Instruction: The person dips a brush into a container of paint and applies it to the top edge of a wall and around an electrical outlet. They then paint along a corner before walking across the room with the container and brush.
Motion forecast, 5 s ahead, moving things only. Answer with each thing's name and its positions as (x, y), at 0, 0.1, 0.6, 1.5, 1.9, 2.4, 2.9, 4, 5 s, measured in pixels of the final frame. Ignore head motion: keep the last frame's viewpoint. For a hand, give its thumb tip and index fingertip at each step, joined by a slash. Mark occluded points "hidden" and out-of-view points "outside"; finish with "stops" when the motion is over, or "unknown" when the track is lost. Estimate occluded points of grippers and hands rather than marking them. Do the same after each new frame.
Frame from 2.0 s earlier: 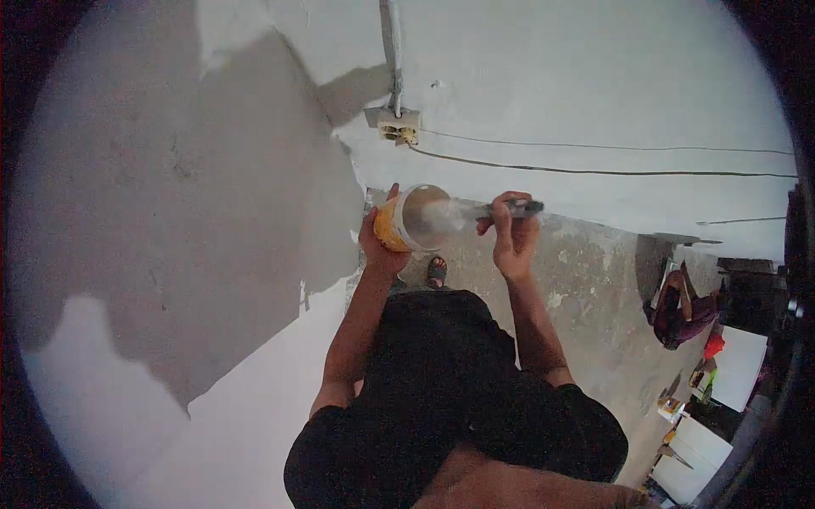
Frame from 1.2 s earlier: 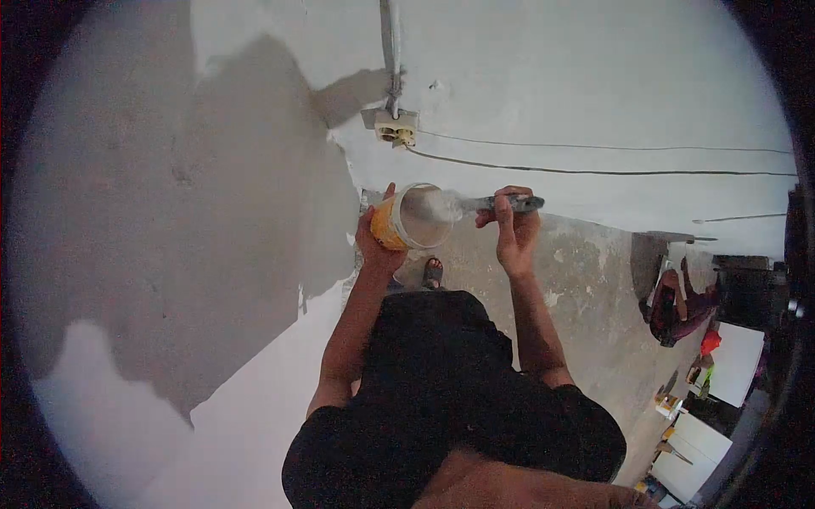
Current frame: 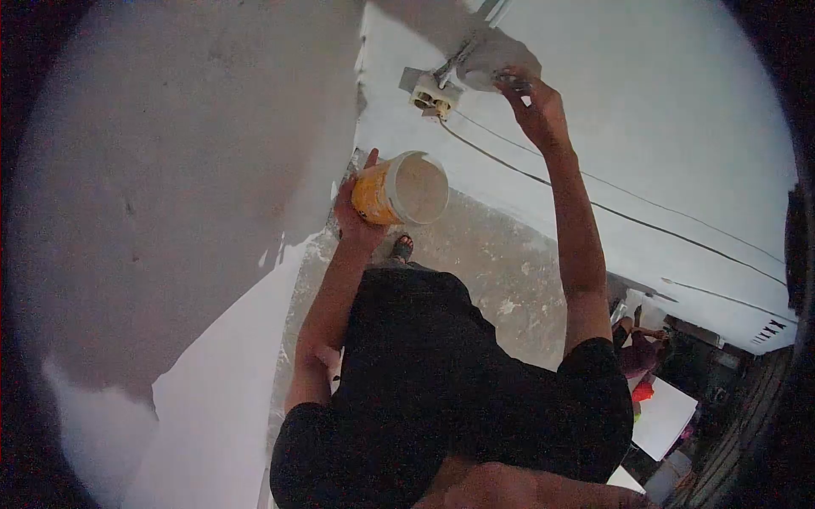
paintbrush with dark handle: (497, 80) (501, 81) (503, 84) (510, 86) (514, 139) (507, 144) (505, 133) (504, 136) (497, 142)
right hand: (501, 87)/(505, 75) (504, 88)/(508, 76) (507, 91)/(509, 78) (515, 95)/(520, 80) (545, 155)/(539, 147) (525, 164)/(520, 155) (524, 153)/(520, 145) (523, 155)/(519, 148) (514, 161)/(510, 153)

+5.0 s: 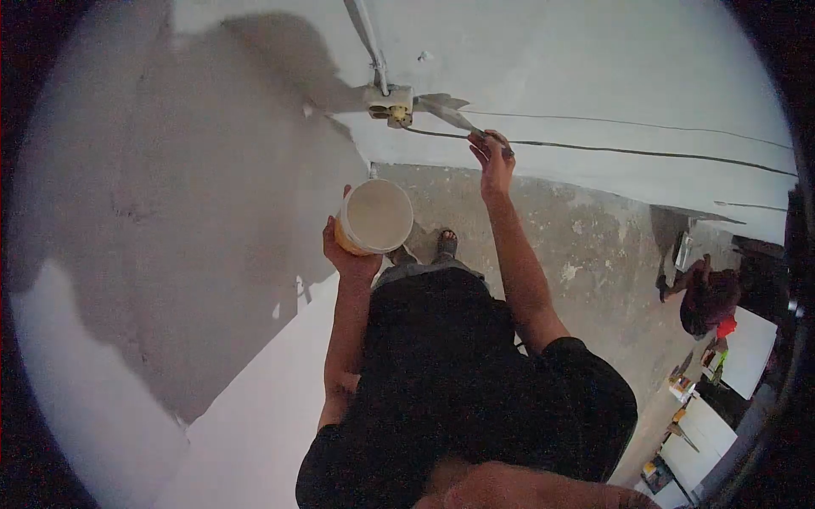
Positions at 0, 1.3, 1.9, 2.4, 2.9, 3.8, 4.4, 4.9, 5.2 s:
small yellow paint bucket: (374, 218) (369, 217) (368, 216) (364, 215) (360, 217) (360, 218) (355, 214) (345, 221) (345, 219)
paintbrush with dark handle: (466, 125) (451, 117) (450, 109) (447, 120) (468, 110) (456, 108) (371, 95) (345, 84) (343, 86)
left hand: (327, 220)/(352, 197) (320, 220)/(346, 196) (320, 219)/(345, 197) (317, 219)/(342, 195) (313, 222)/(338, 197) (314, 224)/(336, 190) (308, 222)/(330, 188) (299, 230)/(319, 195) (298, 229)/(318, 193)
right hand: (491, 137)/(485, 130) (458, 124)/(462, 117) (458, 116)/(460, 108) (454, 127)/(459, 116) (480, 127)/(483, 114) (469, 121)/(469, 109) (391, 102)/(379, 84) (347, 87)/(345, 72) (339, 86)/(335, 71)

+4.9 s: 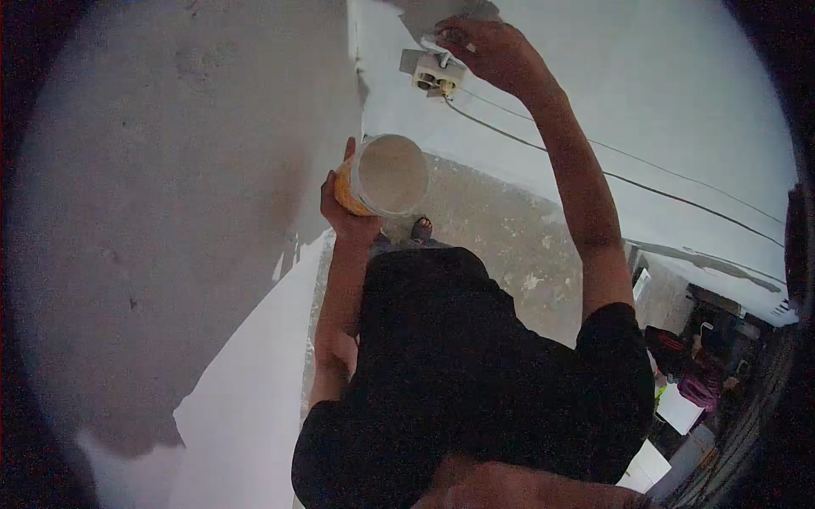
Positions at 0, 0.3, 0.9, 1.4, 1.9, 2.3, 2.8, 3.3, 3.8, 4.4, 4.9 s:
paintbrush with dark handle: (442, 39) (440, 40) (439, 35) (438, 36) (436, 39) (438, 38) (436, 28) (415, 20) (413, 18) (415, 28) (469, 28)
right hand: (445, 43)/(444, 29) (439, 39)/(436, 23) (440, 38)/(437, 24) (438, 40)/(435, 24) (440, 40)/(436, 27) (441, 44)/(436, 26) (436, 33)/(435, 21) (425, 27)/(430, 18) (413, 27)/(415, 15) (417, 31)/(416, 21) (470, 37)/(465, 17)

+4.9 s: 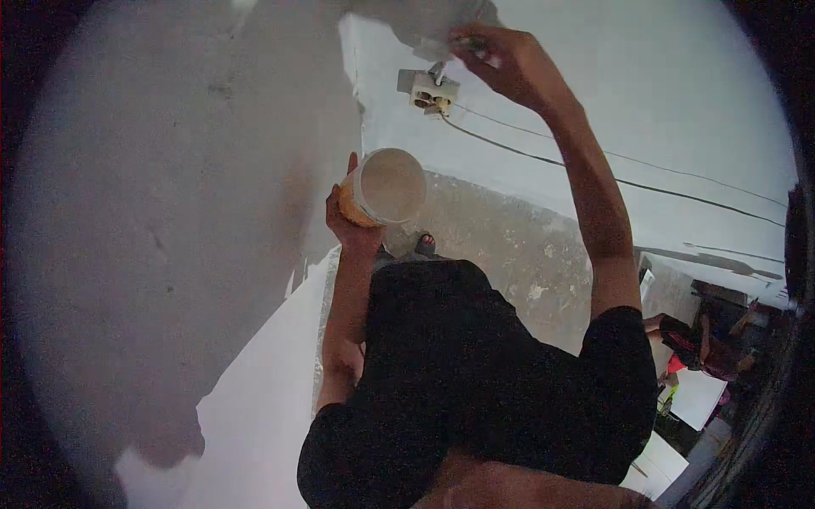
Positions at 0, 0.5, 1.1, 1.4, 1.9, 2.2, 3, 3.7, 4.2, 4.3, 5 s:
small yellow paint bucket: (383, 187) (399, 185) (391, 186) (394, 186) (408, 211) (407, 211) (401, 184) (401, 191) (389, 189) stops
paintbrush with dark handle: (461, 47) (480, 65) (493, 65) (517, 76) (510, 195) (485, 188) (484, 147) (485, 138) (440, 154) (434, 152) (444, 140)
left hand: (332, 187)/(358, 158) (349, 181)/(375, 154) (340, 187)/(364, 157) (348, 185)/(372, 161) (374, 202)/(397, 183) (389, 203)/(402, 188) (382, 185)/(394, 175) (382, 193)/(391, 179) (368, 191)/(379, 179) stops
right hand: (462, 56)/(456, 37) (484, 68)/(481, 52) (502, 70)/(496, 55) (527, 87)/(525, 74) (531, 201)/(525, 198) (496, 192)/(494, 190) (496, 172)/(502, 162) (496, 165)/(502, 155) (453, 179)/(452, 172) (447, 173)/(448, 167) (452, 160)/(455, 152)

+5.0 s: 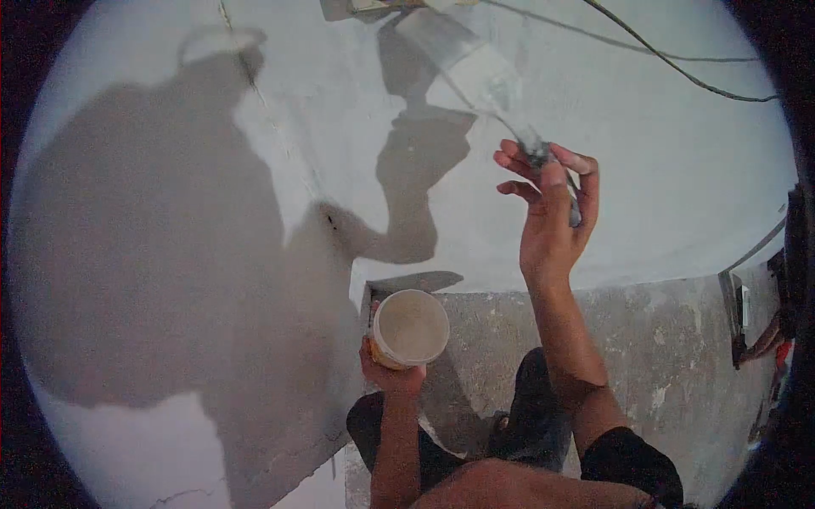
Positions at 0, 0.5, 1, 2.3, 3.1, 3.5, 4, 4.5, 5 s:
small yellow paint bucket: (409, 330) (415, 326) (414, 323) (401, 322) (396, 328) (399, 320) (375, 333) (395, 322) (394, 323)
paintbrush with dark handle: (504, 107) (530, 105) (560, 109) (435, 113) (454, 98) (422, 144) (303, 136) (281, 65) (285, 26)
right hand: (556, 160)/(549, 144) (583, 168)/(573, 151) (612, 176)/(600, 161) (480, 176)/(484, 158) (515, 167)/(514, 148) (474, 231)/(467, 197) (352, 226)/(320, 192) (307, 155)/(291, 129) (291, 98)/(279, 79)

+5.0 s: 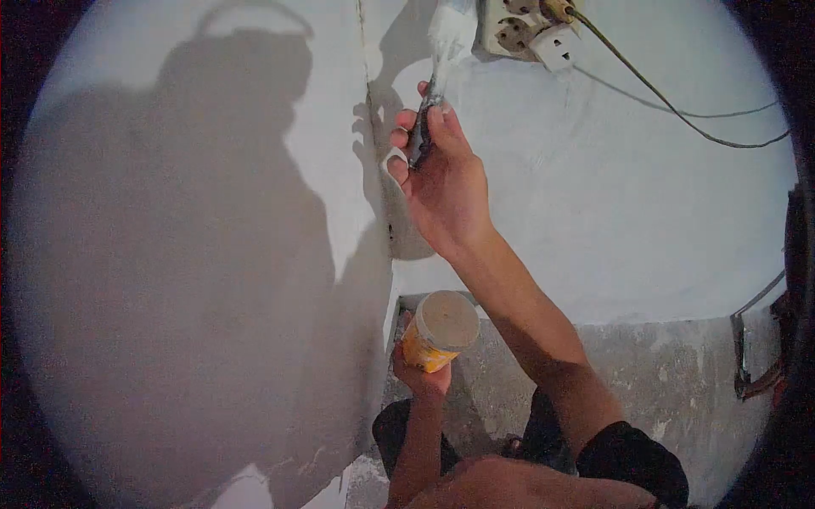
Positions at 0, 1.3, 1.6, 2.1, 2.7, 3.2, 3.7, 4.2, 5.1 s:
small yellow paint bucket: (441, 331) (437, 332) (439, 327) (439, 328) (442, 330) (441, 331) (443, 350) (451, 337) (445, 322)
paintbrush with dark handle: (443, 53) (453, 144) (459, 135) (464, 154) (484, 278) (512, 309) (482, 338) (505, 316) (550, 236)
right hand: (441, 112)/(423, 94) (455, 198)/(437, 178) (463, 194)/(443, 174) (468, 209)/(450, 194) (537, 277)/(523, 271) (543, 291)/(531, 296) (490, 334)/(489, 329) (527, 306)/(516, 308) (591, 246)/(580, 235)

